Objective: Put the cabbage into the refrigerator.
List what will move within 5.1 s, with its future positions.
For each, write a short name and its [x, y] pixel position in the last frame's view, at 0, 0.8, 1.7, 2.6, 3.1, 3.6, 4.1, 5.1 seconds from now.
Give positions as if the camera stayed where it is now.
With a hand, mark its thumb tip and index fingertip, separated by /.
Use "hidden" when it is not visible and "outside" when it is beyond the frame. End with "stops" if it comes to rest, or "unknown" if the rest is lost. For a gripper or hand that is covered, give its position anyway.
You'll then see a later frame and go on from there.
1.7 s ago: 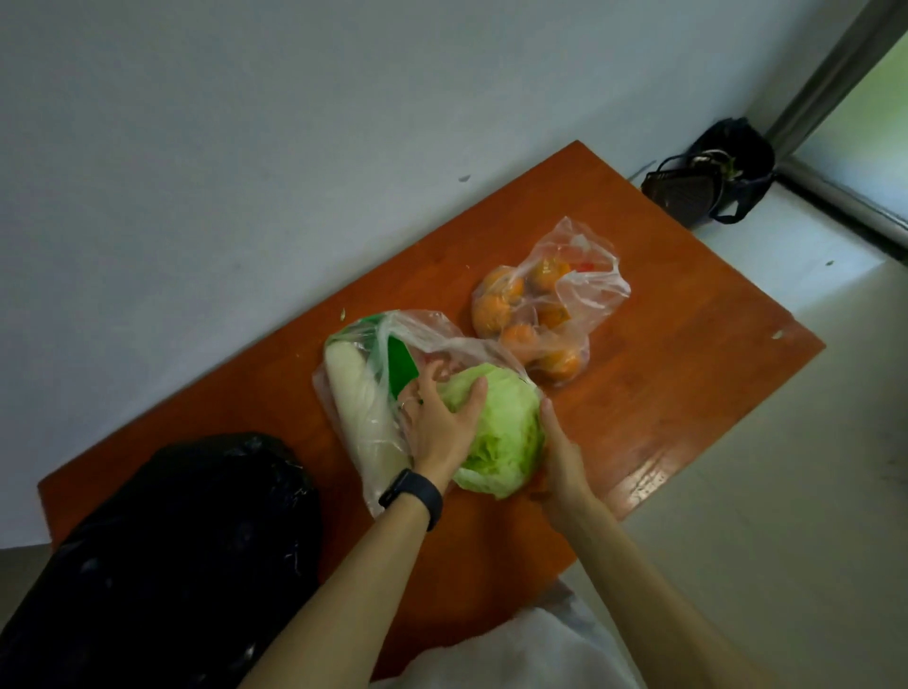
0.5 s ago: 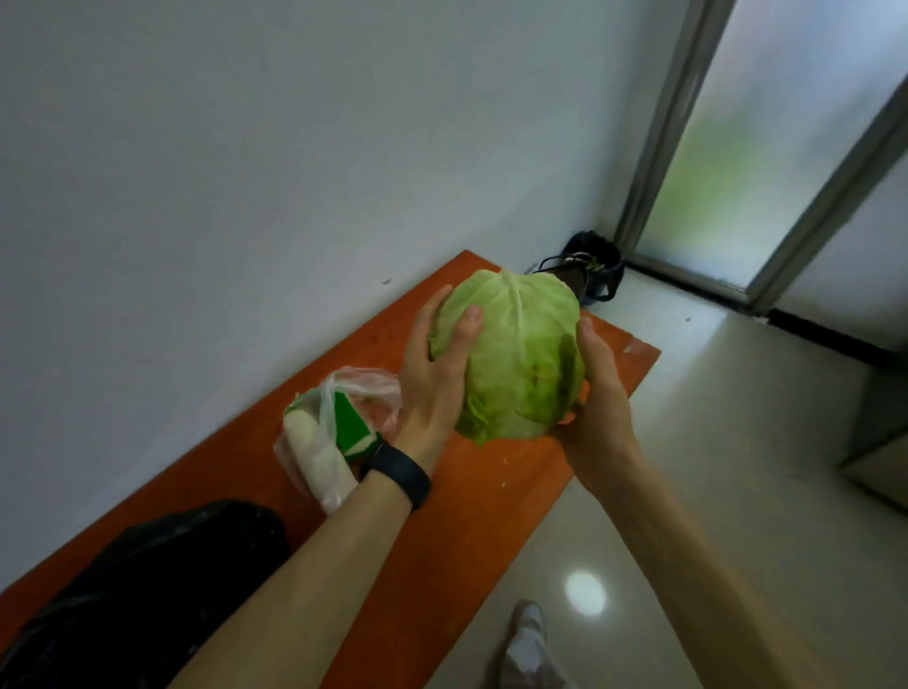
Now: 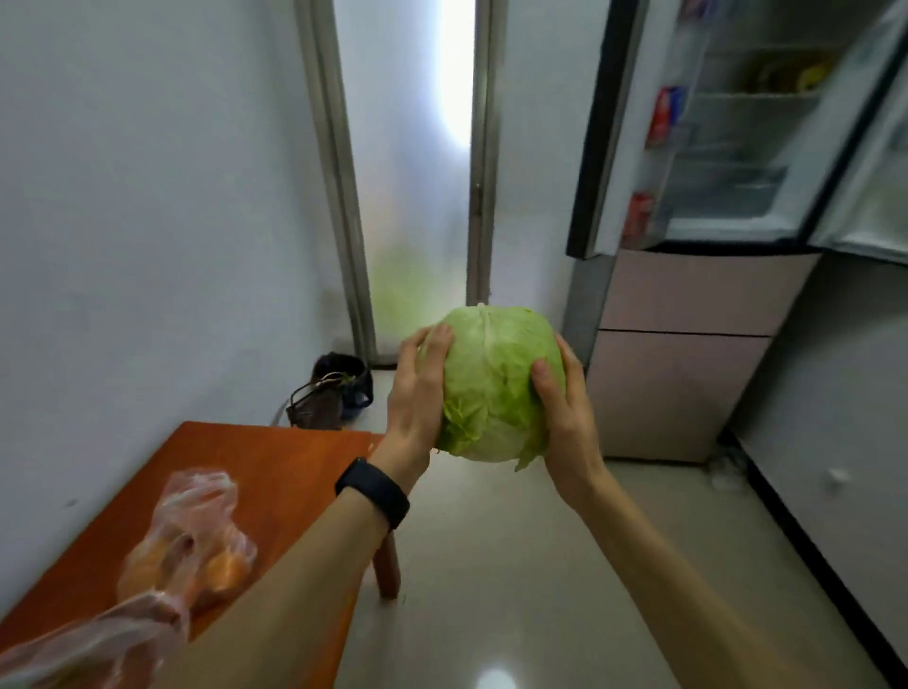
green cabbage: [497, 384] outside [847, 133] [759, 123] [708, 125] [709, 124] [695, 124] [746, 112]
left hand: [443, 323]/[444, 325] outside/[897, 158] [835, 119]/[810, 114] [757, 109]/[728, 114] [701, 109]/[678, 125] [714, 129]/[674, 128] [698, 126]/[671, 122] [734, 169]/[728, 154]
right hand: [534, 361]/[546, 331] outside [850, 145]/[866, 128] [760, 120]/[762, 117] [713, 115]/[710, 121] [709, 146]/[709, 133] [688, 147]/[694, 133] [758, 167]/[750, 158]

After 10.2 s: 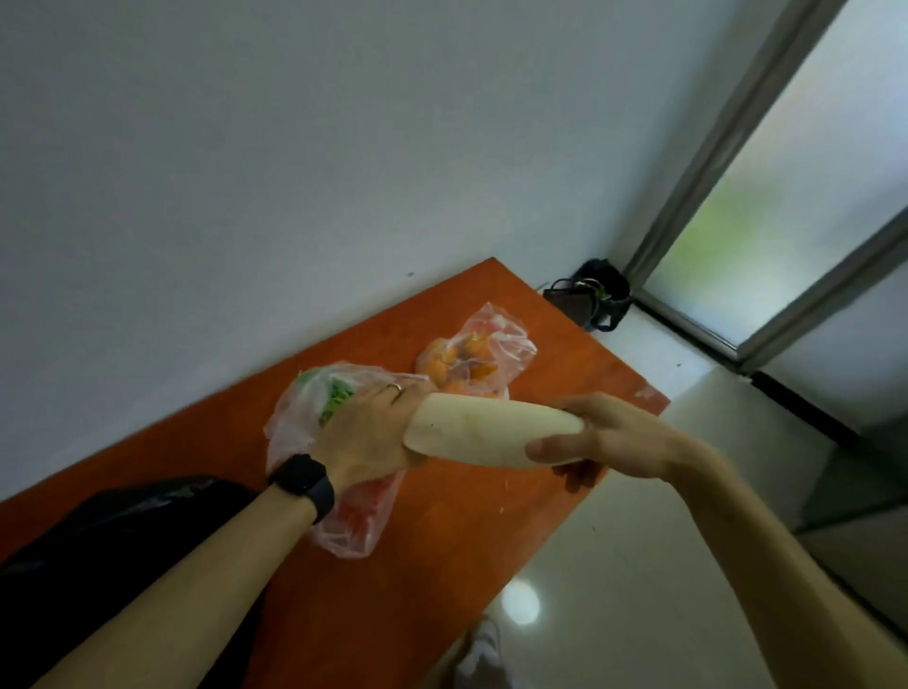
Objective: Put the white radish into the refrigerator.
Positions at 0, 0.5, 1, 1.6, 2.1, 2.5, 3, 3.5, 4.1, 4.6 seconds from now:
white radish: [468, 428] [818, 398] outside outside outside outside outside outside outside outside
left hand: [432, 451]/[434, 390] [731, 451]/[727, 371] outside outside outside outside outside outside outside outside
right hand: [530, 445]/[525, 427] outside outside outside unknown

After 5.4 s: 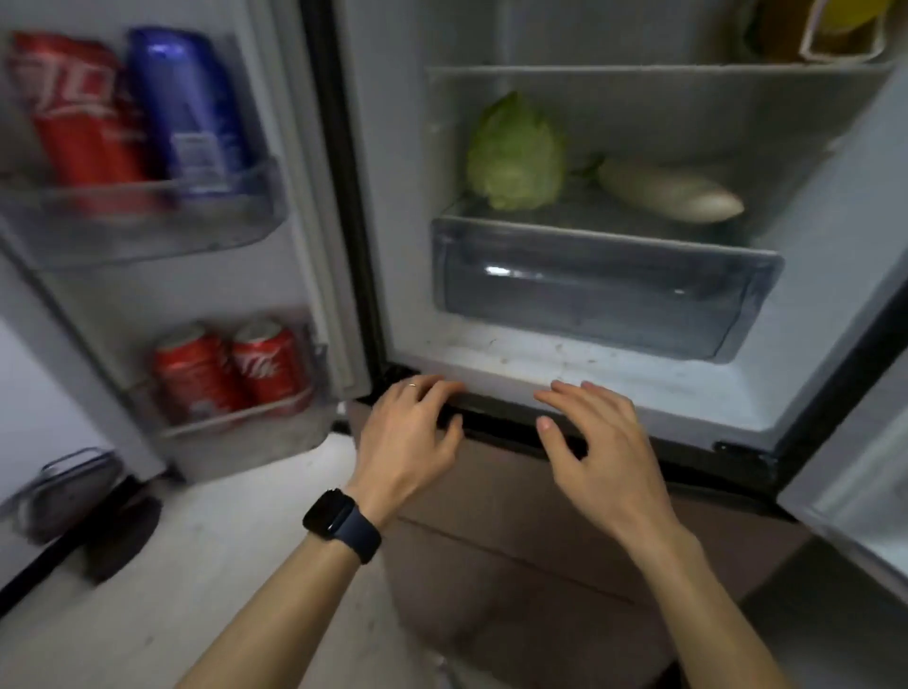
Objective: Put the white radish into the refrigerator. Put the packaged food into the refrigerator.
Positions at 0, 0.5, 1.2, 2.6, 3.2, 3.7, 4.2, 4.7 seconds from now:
left hand: [455, 419]/[458, 386] outside unknown
right hand: [542, 421]/[536, 395] outside unknown

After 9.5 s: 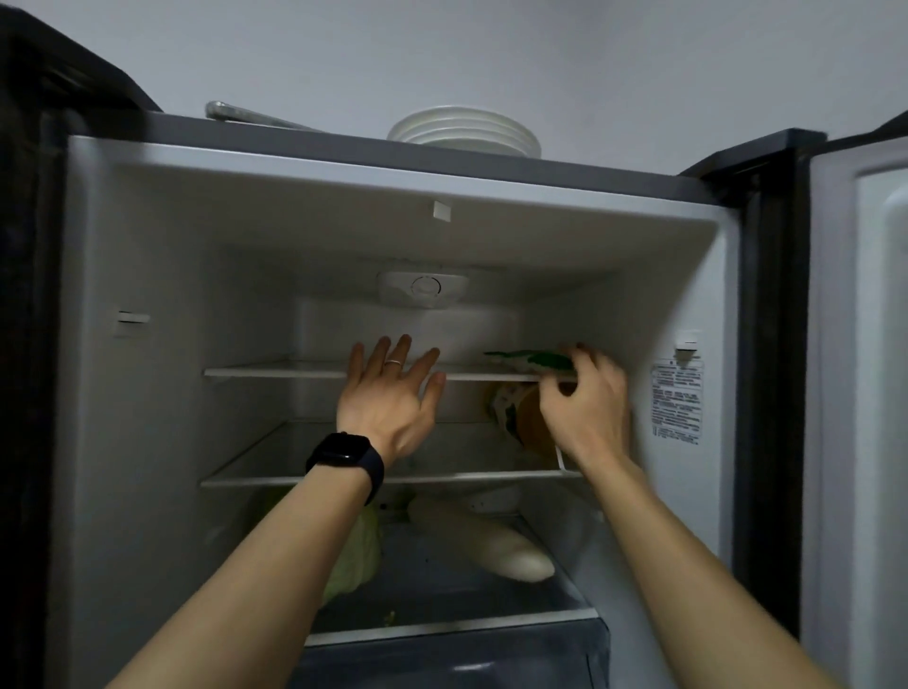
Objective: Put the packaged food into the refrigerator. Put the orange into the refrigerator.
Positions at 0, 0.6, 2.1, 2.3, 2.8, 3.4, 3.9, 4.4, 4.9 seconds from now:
green and white food packet: [542, 361] [751, 472] hidden hidden hidden hidden hidden hidden hidden
left hand: [438, 373]/[434, 343] outside unknown
right hand: [548, 374]/[562, 349] outside unknown

